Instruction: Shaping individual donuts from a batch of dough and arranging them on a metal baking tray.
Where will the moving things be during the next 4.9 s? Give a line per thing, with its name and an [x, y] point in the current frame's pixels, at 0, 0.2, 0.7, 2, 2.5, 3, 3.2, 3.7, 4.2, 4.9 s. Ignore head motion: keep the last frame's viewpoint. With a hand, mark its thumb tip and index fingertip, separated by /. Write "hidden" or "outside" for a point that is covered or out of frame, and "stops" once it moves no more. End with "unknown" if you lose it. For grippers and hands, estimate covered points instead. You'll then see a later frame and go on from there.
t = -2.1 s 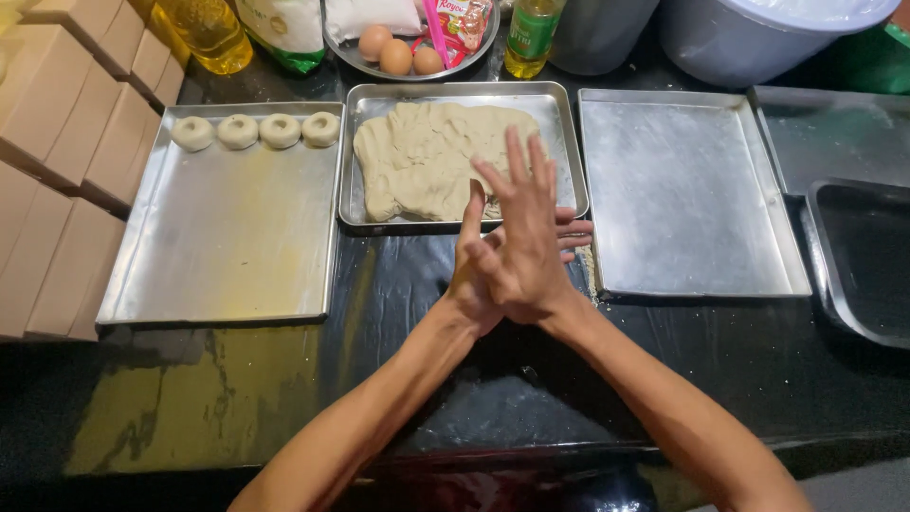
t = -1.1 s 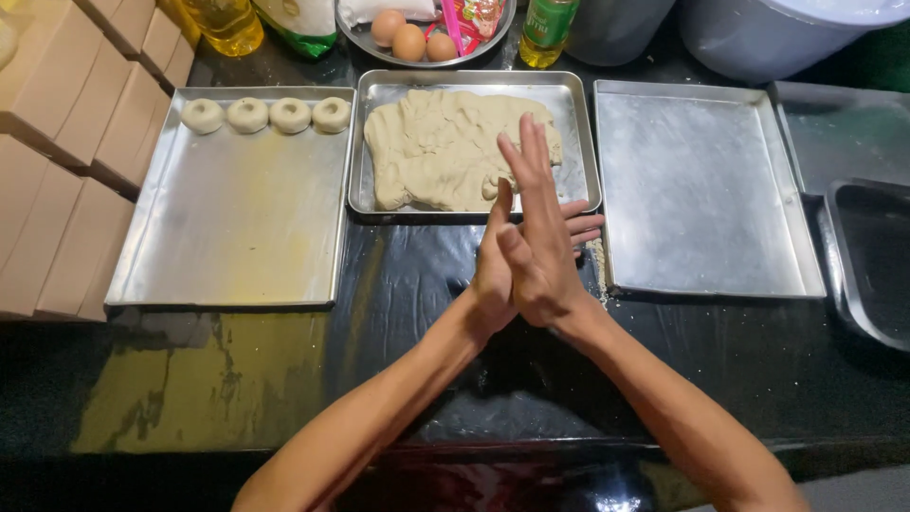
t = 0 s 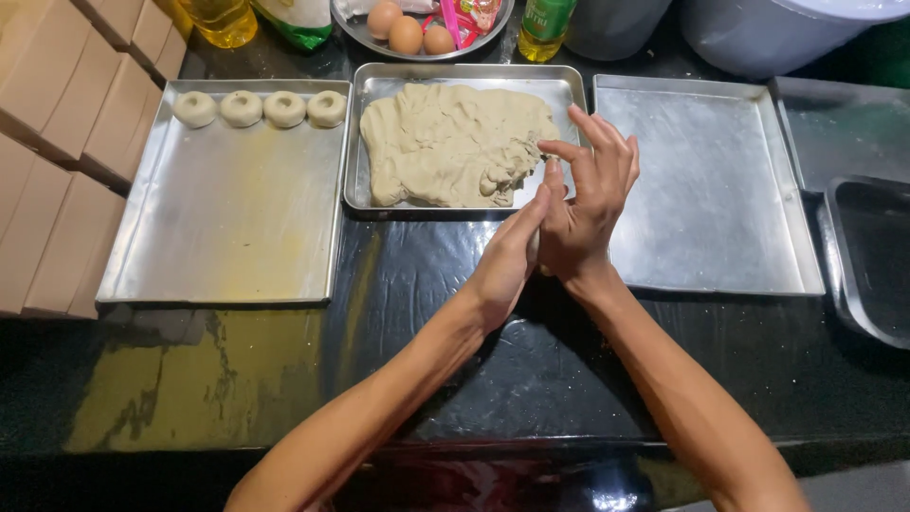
small ball of dough: [533, 247] [525, 238] [505, 216] [503, 209] [497, 209] [494, 213] [492, 216] [519, 202] [548, 188] hidden
left hand: [539, 190]/[575, 190] [518, 185]/[563, 196] [532, 206]/[544, 181] [513, 183]/[509, 180] [519, 208]/[520, 170] [512, 177]/[523, 186] [493, 159]/[518, 196] [498, 165]/[541, 159] [477, 155]/[528, 173] [495, 175]/[570, 191]
right hand: [551, 164]/[543, 150] [537, 182]/[533, 149] [560, 174]/[552, 146] [528, 190]/[524, 163] [533, 186]/[528, 163] [527, 189]/[523, 162] [524, 192]/[519, 159] [501, 211]/[502, 174] [544, 181]/[548, 214] [522, 192]/[525, 133]

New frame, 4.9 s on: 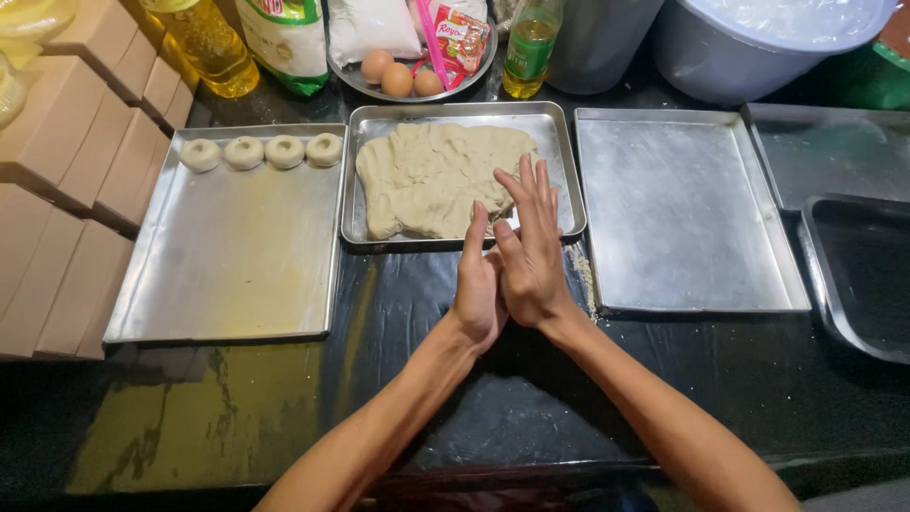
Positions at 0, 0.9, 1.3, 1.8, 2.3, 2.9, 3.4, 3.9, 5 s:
small ball of dough: hidden hidden [468, 266] [530, 261] [519, 249] [506, 236] [505, 224] [520, 239] [526, 246]
left hand: [475, 211]/[548, 223] [485, 222]/[518, 197] [416, 194]/[449, 150] [517, 238]/[529, 211] [447, 207]/[512, 192] [511, 216]/[508, 190] [516, 228]/[503, 190] [515, 225]/[504, 187] [517, 227]/[505, 196]
right hand: [499, 226]/[500, 172] [514, 222]/[504, 171] [475, 283]/[488, 202] [548, 208]/[540, 160] [484, 300]/[486, 201] [516, 230]/[504, 201] [505, 250]/[493, 196] [492, 254]/[507, 226] [492, 262]/[512, 241]

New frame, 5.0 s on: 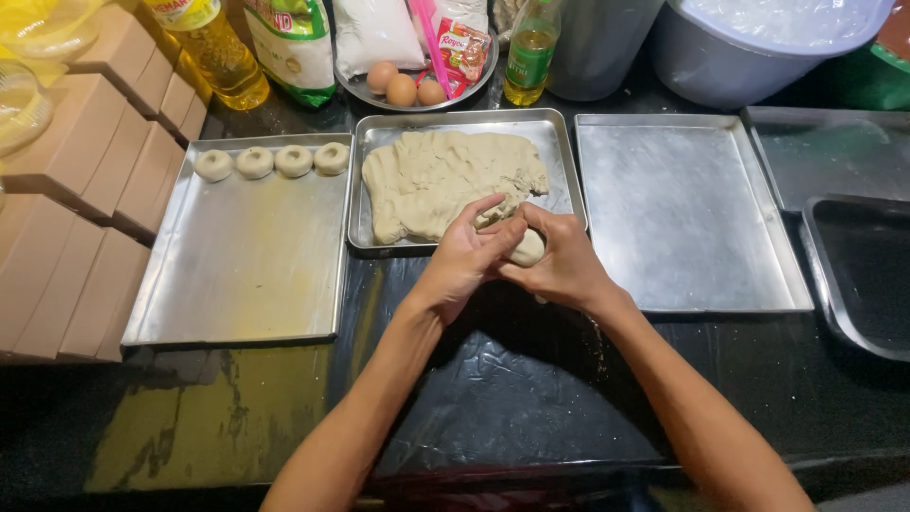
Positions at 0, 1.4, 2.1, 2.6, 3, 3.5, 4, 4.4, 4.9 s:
left hand: [515, 227]/[504, 197] [529, 256]/[502, 192] [504, 218]/[506, 193] [503, 218]/[504, 194] [495, 212]/[500, 189] [492, 211]/[500, 191] [499, 220]/[497, 193] [514, 230]/[493, 194] [526, 247]/[501, 191]
right hand: [491, 262]/[511, 242] [497, 261]/[499, 231] [489, 267]/[494, 230] [492, 262]/[507, 228] [495, 249]/[490, 217] [504, 232]/[490, 216] [496, 260]/[483, 221] [495, 259]/[500, 228] [497, 259]/[496, 236]

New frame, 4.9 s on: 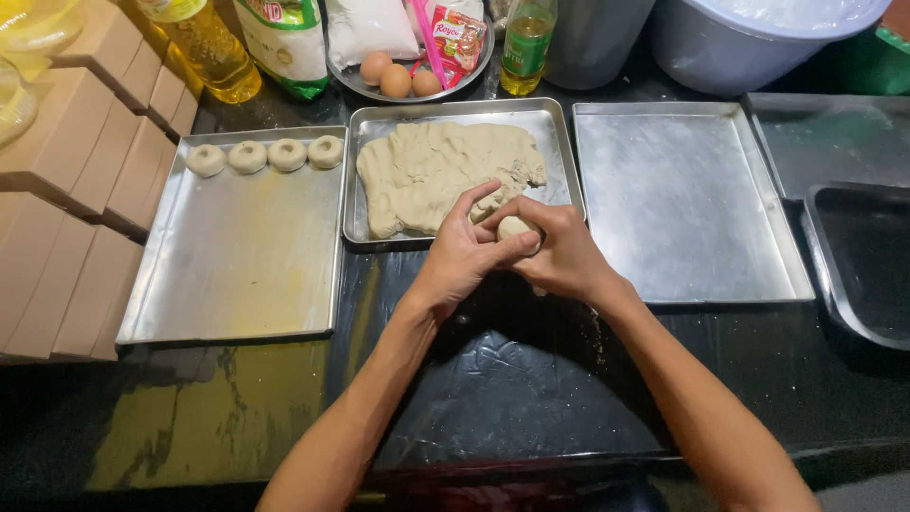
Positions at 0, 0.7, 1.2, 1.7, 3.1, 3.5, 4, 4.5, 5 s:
left hand: [526, 239]/[500, 182] [529, 244]/[508, 181] [525, 230]/[506, 184] [517, 222]/[503, 187] [534, 244]/[511, 184] [528, 245]/[501, 177] [524, 236]/[497, 174] [516, 221]/[499, 175] [533, 247]/[508, 179]
right hand: [496, 252]/[495, 228] [504, 252]/[502, 226] [496, 250]/[511, 224] [494, 247]/[499, 216] [502, 250]/[515, 224] [507, 257]/[493, 224] [510, 252]/[494, 205] [497, 253]/[497, 213] [498, 258]/[499, 213]

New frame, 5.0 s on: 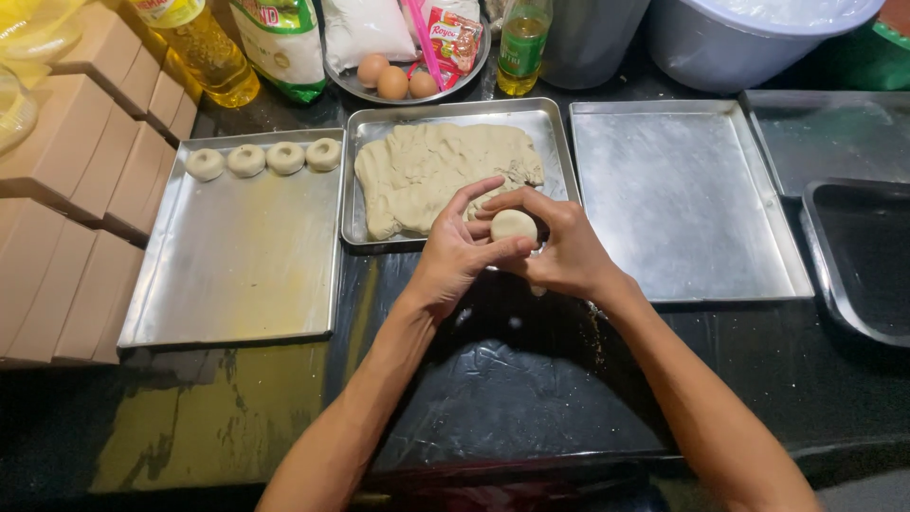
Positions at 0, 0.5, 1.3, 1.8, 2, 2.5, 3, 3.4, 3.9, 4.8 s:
left hand: [526, 246]/[502, 179] [525, 256]/[511, 182] [497, 206]/[509, 176] [494, 208]/[502, 183] [492, 205]/[502, 182] [516, 229]/[498, 181] [522, 242]/[498, 181] [517, 236]/[505, 182] [507, 220]/[509, 183] [503, 213]/[505, 183]
right hand: [492, 258]/[492, 213] [493, 264]/[485, 209] [505, 223]/[490, 195] [500, 228]/[484, 204] [492, 263]/[485, 207] [503, 260]/[480, 214] [501, 257]/[489, 211] [498, 256]/[496, 224] [495, 256]/[500, 225] [485, 260]/[497, 225]

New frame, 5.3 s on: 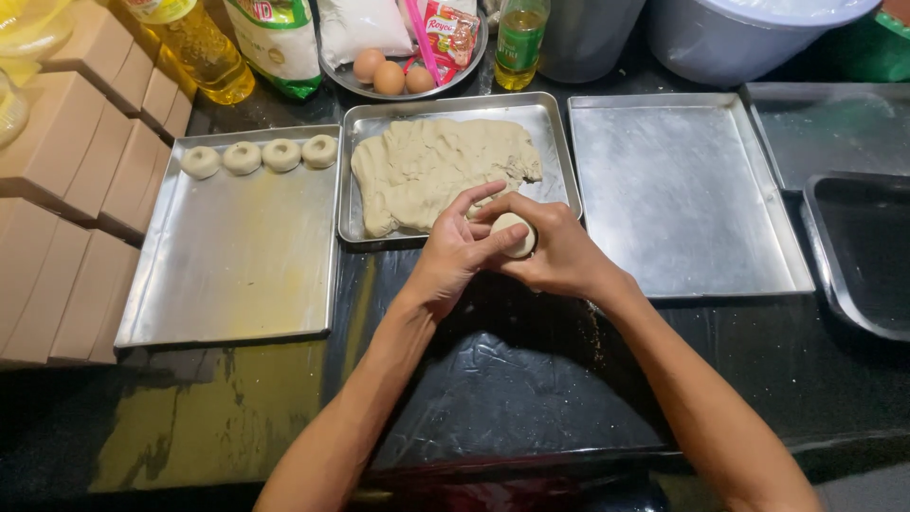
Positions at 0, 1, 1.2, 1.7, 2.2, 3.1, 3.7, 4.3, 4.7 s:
small ball of dough: [512, 235] [507, 233] [507, 231] [502, 237] [499, 240] [512, 232] [517, 229] [499, 224] [489, 245]
left hand: [518, 232]/[504, 183] [494, 208]/[501, 185] [489, 204]/[503, 186] [490, 206]/[501, 188] [491, 205]/[510, 198] [509, 224]/[502, 186] [520, 239]/[502, 180] [464, 193]/[487, 180] [441, 193]/[443, 184]
right hand: [488, 258]/[483, 220] [476, 263]/[479, 216] [479, 257]/[483, 222] [500, 217]/[493, 223] [493, 223]/[489, 234] [492, 254]/[497, 223] [494, 260]/[491, 224] [499, 220]/[494, 200] [484, 242]/[485, 224]

